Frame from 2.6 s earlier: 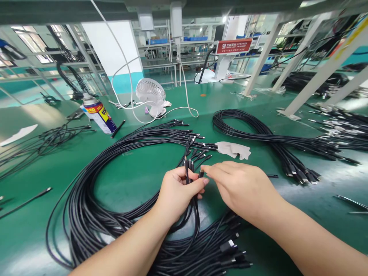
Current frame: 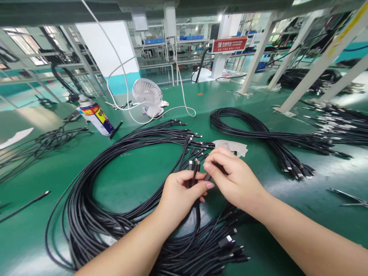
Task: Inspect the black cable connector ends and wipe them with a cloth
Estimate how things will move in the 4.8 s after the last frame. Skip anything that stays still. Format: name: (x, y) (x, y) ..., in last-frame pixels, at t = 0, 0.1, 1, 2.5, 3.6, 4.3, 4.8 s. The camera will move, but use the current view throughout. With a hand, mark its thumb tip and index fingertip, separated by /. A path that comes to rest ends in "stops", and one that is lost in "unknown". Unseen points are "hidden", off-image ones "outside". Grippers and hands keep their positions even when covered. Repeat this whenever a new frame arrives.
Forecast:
bunch of black cables: (195, 176) (195, 176) (196, 176) (198, 177) (200, 170) (197, 168) (196, 167)
thin black pen-like tool: (221, 168) (228, 164) (232, 163) (226, 160) (226, 161) (238, 171) (239, 171)
left hand: (220, 185)/(212, 182) (218, 184)/(210, 180) (215, 184)/(209, 181) (196, 165)/(203, 172) (212, 173)/(216, 180) (206, 172)/(208, 184) (209, 172)/(207, 185)
right hand: (208, 163)/(208, 174) (211, 158)/(217, 172) (212, 157)/(229, 173) (207, 156)/(213, 166) (215, 159)/(213, 153) (216, 169)/(206, 171) (215, 169)/(205, 170)

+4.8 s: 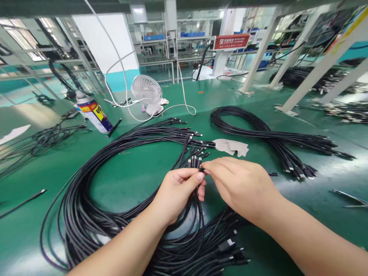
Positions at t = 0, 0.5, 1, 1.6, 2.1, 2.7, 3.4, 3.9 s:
thin black pen-like tool: (240, 172) (244, 172) (244, 171) (244, 170) (244, 170) (244, 170) (225, 168) hidden
right hand: (215, 169)/(205, 170) (217, 171)/(206, 170) (218, 170)/(204, 167) (218, 169)/(205, 164) (217, 170)/(203, 167) (216, 170)/(203, 164) (207, 166)/(208, 176) (209, 172)/(208, 175)

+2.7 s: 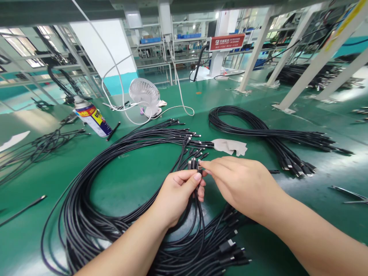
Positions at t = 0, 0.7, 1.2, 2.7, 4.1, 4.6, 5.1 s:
bunch of black cables: (195, 168) (199, 169) (193, 166) (188, 174) (189, 174) stops
thin black pen-like tool: (241, 170) (223, 169) hidden (236, 175) (220, 171) (222, 168) (217, 170)
left hand: (206, 173)/(206, 187) (211, 177)/(210, 192) (202, 170)/(204, 180) (208, 177)/(196, 178) (212, 180)/(200, 179) (209, 182)/(202, 179) (209, 181)/(203, 180)
right hand: (214, 170)/(202, 165) (205, 167)/(206, 177) (208, 173)/(206, 175) (210, 174)/(202, 172) (206, 168)/(202, 175) (211, 169)/(207, 174) (202, 168)/(207, 176)

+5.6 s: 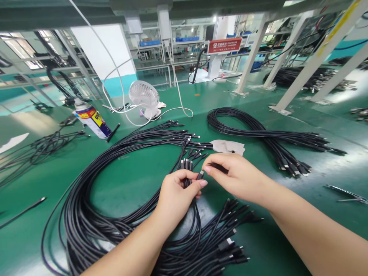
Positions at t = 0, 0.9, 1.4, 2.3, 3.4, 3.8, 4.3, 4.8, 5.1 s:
thin black pen-like tool: (220, 169) (235, 172) (235, 172) (233, 172) (218, 172) (217, 171) (217, 171) (218, 170) (219, 169)
left hand: (207, 181)/(200, 180) (207, 178)/(195, 178) (207, 176)/(195, 178) (207, 176)/(197, 177) (198, 167)/(200, 170) (200, 169)/(204, 175) (200, 170)/(203, 179) (201, 171)/(204, 177) (200, 170)/(204, 175)
right hand: (206, 166)/(206, 173) (209, 175)/(202, 175) (211, 176)/(201, 173) (209, 169)/(202, 171) (204, 174)/(205, 177) (205, 171)/(204, 175) (201, 171)/(208, 177) (206, 169)/(210, 176) (206, 168)/(206, 173)

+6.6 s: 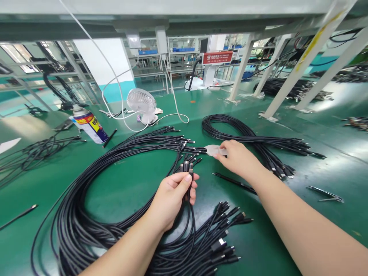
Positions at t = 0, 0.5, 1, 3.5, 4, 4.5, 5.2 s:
bunch of black cables: (187, 173) (187, 174) (184, 177) hidden (188, 176) (182, 178) (182, 178)
white cloth: (216, 151) (212, 153) (190, 183) hidden (204, 179) (198, 191) (196, 189)
left hand: (196, 174)/(199, 179) (196, 174)/(198, 183) (198, 174)/(196, 186) unknown
right hand: (215, 156)/(219, 155) (213, 155)/(216, 157) (192, 177)/(188, 175) unknown

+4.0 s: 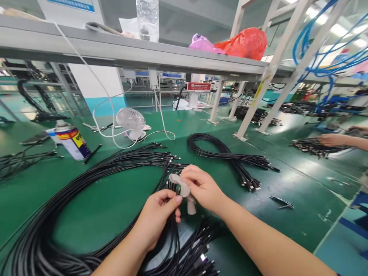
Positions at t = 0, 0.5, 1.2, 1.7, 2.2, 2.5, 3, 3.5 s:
white cloth: (185, 191) (183, 204) (181, 201) (183, 200) (182, 184) (184, 186) (186, 198) (186, 201)
left hand: (188, 195)/(180, 204) (184, 200)/(178, 203) (184, 199)/(177, 202) (188, 205)/(180, 202) (189, 202)/(183, 198) (190, 205)/(184, 201) (186, 197)/(178, 202) (188, 201)/(183, 210)
right hand: (183, 178)/(182, 185) (176, 189)/(180, 196) (177, 189)/(183, 199) (177, 192)/(183, 194) (184, 181)/(188, 186) (182, 175)/(182, 183) (178, 197)/(183, 191) (179, 198)/(182, 196)

